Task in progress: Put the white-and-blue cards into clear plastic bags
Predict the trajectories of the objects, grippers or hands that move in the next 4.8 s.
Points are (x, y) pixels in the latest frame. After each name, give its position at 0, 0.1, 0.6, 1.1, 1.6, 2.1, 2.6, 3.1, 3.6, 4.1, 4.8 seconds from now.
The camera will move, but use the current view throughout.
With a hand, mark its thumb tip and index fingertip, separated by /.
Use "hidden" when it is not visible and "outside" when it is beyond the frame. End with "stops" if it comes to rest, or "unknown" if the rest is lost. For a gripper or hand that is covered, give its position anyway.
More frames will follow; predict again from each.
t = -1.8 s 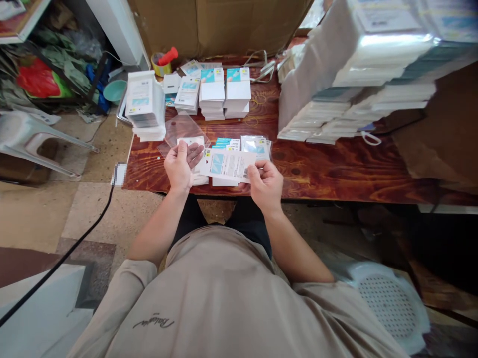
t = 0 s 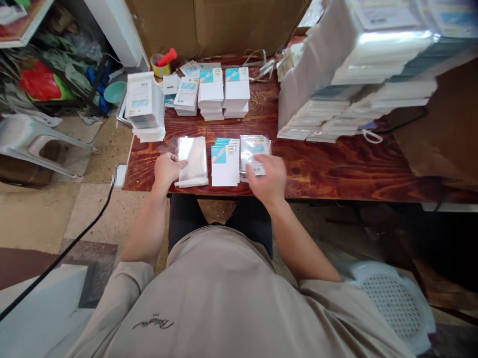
white-and-blue card: (224, 166) (222, 164) (234, 148) (228, 162) (213, 155) (242, 146) (257, 157) (256, 155) (256, 155) (256, 155) hidden
clear plastic bag: (191, 159) (190, 159) (172, 131) (181, 141) (185, 145) (242, 146) (257, 157) (256, 156) (256, 156) (256, 156) hidden
white-and-blue card: hidden hidden hidden hidden hidden (225, 165) (225, 165) (221, 166) (220, 174) (218, 159) (255, 151)
clear plastic bag: hidden hidden hidden hidden hidden (192, 159) (192, 159) (184, 139) (180, 134) (178, 139) (255, 150)
left hand: (186, 163)/(178, 163) (183, 160)/(178, 163) (177, 143)/(172, 149) (196, 142)/(189, 150) (216, 159)/(209, 153) (202, 156)/(192, 157) (181, 158)/(178, 161) (192, 151)/(186, 150) (192, 142)/(188, 145) (205, 151)/(199, 150) (196, 157)/(183, 154)
right hand: (246, 169)/(249, 161) (226, 182)/(226, 172) (246, 162)/(240, 167) (244, 164)/(240, 174) (229, 167)/(235, 180) (249, 161)/(256, 163) (243, 173)/(250, 163) (228, 184)/(227, 185) (242, 171)/(245, 176) (231, 172)/(238, 179) (261, 160)/(269, 156)

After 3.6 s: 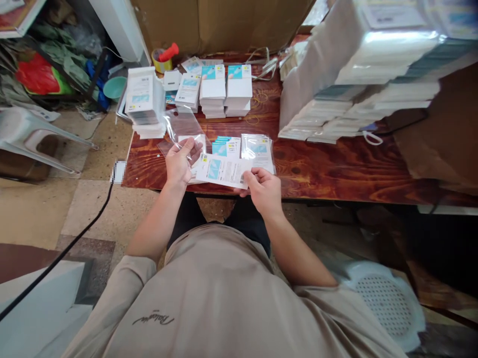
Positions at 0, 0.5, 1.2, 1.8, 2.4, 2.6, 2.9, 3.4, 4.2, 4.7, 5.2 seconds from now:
white-and-blue card: (223, 171) (223, 156) (259, 149) (264, 151) (264, 151) (264, 151) (264, 151) (264, 151) (264, 151) hidden hidden
clear plastic bag: (183, 130) (181, 135) (258, 149) (261, 147) (261, 147) (261, 147) (261, 147) (261, 147) (261, 147) hidden hidden
white-and-blue card: hidden hidden (225, 163) (223, 163) (237, 154) (233, 160) (225, 155) (224, 150) (213, 141) (258, 155) (260, 151)
clear plastic bag: hidden hidden (193, 158) (187, 155) (179, 132) (183, 127) (185, 131) (179, 130) (211, 141) (258, 156) (259, 153)
clear plastic bag: hidden hidden hidden hidden hidden hidden hidden hidden hidden (193, 157) (184, 153)
left hand: (194, 138)/(190, 141) (208, 148)/(201, 147) (197, 154)/(185, 150) (178, 154)/(173, 154) (190, 135)/(188, 136) (191, 131)/(189, 134) (197, 132)/(194, 136) (191, 131)/(188, 137) (222, 149)/(219, 147) (191, 159)/(179, 158) (184, 154)/(178, 152)
right hand: (244, 170)/(247, 174) (234, 170)/(240, 177) (263, 159)/(271, 155) (225, 183)/(226, 183) (249, 166)/(246, 164) (250, 160)/(250, 159) (236, 155)/(238, 157) (240, 150)/(243, 156) (219, 163)/(231, 145) (268, 166)/(277, 163) (228, 182)/(227, 185)

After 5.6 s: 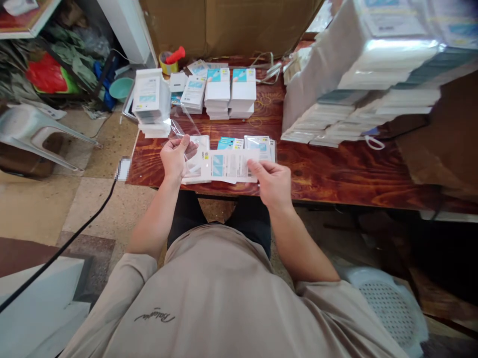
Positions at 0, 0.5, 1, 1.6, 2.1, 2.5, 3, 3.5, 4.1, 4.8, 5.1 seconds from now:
white-and-blue card: (231, 165) (219, 147) (227, 143) (262, 155) (262, 155) (262, 155) (262, 155) (262, 155) hidden hidden hidden
clear plastic bag: (184, 131) (186, 130) (227, 142) (262, 156) (262, 156) (262, 156) (262, 156) (262, 156) hidden hidden hidden
white-and-blue card: hidden hidden (228, 166) (228, 166) (224, 162) (243, 140) (224, 129) (213, 125) (261, 149) stops
clear plastic bag: hidden hidden hidden (195, 156) (185, 126) (182, 125) (189, 123) (212, 126) (261, 149) stops
white-and-blue card: hidden hidden hidden hidden hidden (231, 166) (231, 166) (231, 166) (231, 166) (232, 152) (231, 147)
clear plastic bag: hidden hidden hidden hidden hidden hidden hidden hidden (197, 154) (186, 127) (184, 125)
left hand: (190, 132)/(183, 142) (203, 136)/(196, 141) (220, 147)/(213, 151) (185, 151)/(182, 155) (191, 130)/(184, 132) (186, 111)/(185, 119) (199, 114)/(196, 117) (223, 140)/(218, 142) (189, 154)/(183, 156) (189, 124)/(185, 129) (193, 116)/(190, 122)
right hand: (250, 159)/(248, 169) (238, 157)/(232, 168) (245, 153)/(251, 146) (222, 181)/(224, 169) (230, 176)/(232, 181) (265, 138)/(256, 148) (243, 130)/(231, 140) (230, 142)/(235, 131) (232, 168)/(235, 161) (236, 160)/(233, 163) (251, 140)/(251, 151)

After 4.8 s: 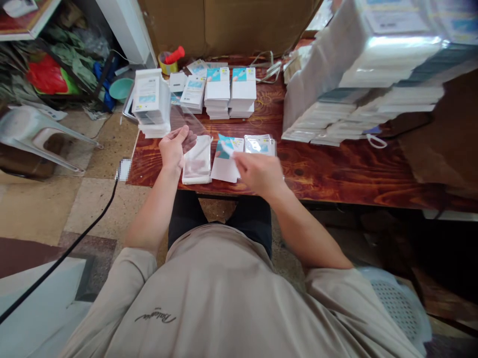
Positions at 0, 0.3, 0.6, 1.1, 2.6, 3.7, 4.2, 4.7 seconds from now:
white-and-blue card: (232, 151) (231, 147) (224, 135) (220, 126) (266, 150) (266, 150) (266, 150) hidden
clear plastic bag: (185, 127) (183, 125) (189, 125) (219, 126) (267, 150) (267, 150) (267, 150) hidden
white-and-blue card: hidden (226, 170) (226, 170) (226, 170) (233, 161) (219, 138) (223, 122) (263, 154)
clear plastic bag: hidden hidden hidden hidden (189, 118) (191, 130) (224, 122) (263, 155)
left hand: (189, 124)/(185, 129) (192, 116)/(189, 122) (205, 122)/(199, 127) (233, 140)/(224, 143) (192, 119)/(191, 127) (203, 126)/(198, 129) (225, 135)/(221, 141) (193, 155)/(183, 153)
right hand: (236, 159)/(233, 163) (251, 140)/(251, 150) (245, 137)/(239, 153) (232, 139)/(242, 121) (253, 155)/(249, 167) (235, 152)/(230, 162) (235, 132)/(240, 124) (248, 159)/(252, 150)

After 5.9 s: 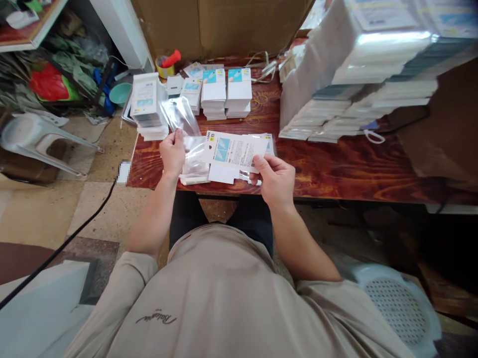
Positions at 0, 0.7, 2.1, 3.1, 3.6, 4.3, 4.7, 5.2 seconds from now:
white-and-blue card: (235, 152) (233, 160) (217, 142) (263, 153) (266, 148) stops
clear plastic bag: (181, 119) (188, 130) (208, 138) (263, 154) (267, 149) stops
white-and-blue card: hidden hidden hidden (223, 163) (222, 163) (223, 166) (255, 148) (237, 154)
clear plastic bag: hidden hidden hidden (194, 153) (191, 149) (188, 143) (189, 149) (188, 137)
left hand: (182, 129)/(185, 138) (193, 133)/(183, 137) (198, 146)/(203, 155) (192, 158)/(173, 148) unknown
right hand: (255, 155)/(250, 164) (253, 161)/(251, 169) (237, 162)/(229, 164) (261, 161)/(267, 157) (227, 181)/(223, 179) (225, 185)/(226, 187) (277, 153)/(267, 163) (253, 155)/(247, 165)

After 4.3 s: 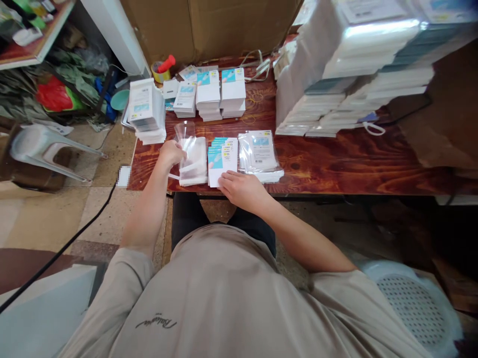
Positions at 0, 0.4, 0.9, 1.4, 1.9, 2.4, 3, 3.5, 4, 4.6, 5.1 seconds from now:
white-and-blue card: (219, 166) (245, 147) (226, 153) (201, 143) (236, 135) (253, 146) (253, 146) (253, 146) (253, 146) hidden hidden
clear plastic bag: (184, 145) (184, 150) (182, 140) (192, 139) (241, 135) (257, 152) (257, 152) (257, 152) (257, 152) hidden hidden
white-and-blue card: hidden (217, 169) (217, 169) (217, 169) (217, 169) (216, 165) (218, 167) (234, 153) (217, 143) (259, 149) (260, 151)
clear plastic bag: hidden hidden hidden hidden (192, 160) (174, 153) (181, 140) (188, 141) (190, 135) (259, 149) (260, 153)
white-and-blue card: hidden hidden hidden hidden hidden hidden hidden (221, 175) (221, 175) (221, 175) (220, 164)
clear plastic bag: hidden hidden hidden hidden hidden hidden hidden hidden hidden (193, 159) (185, 148)
left hand: (187, 157)/(182, 150) (191, 136)/(189, 141) (202, 143)/(199, 146) (211, 149)/(210, 149) (189, 148)/(181, 146) (179, 162)/(171, 158) (189, 141)/(187, 143) (197, 129)/(195, 136) (209, 138)/(204, 138) (193, 159)/(181, 157) (179, 150)/(181, 154)
right hand: (222, 184)/(223, 186) (269, 151)/(261, 161) (246, 154)/(242, 164) (221, 160)/(226, 172) (255, 147)/(256, 154) (223, 175)/(225, 168) (226, 183)/(226, 188) (252, 146)/(254, 152) (239, 154)/(239, 157) (271, 154)/(277, 153) (220, 186)/(220, 182)

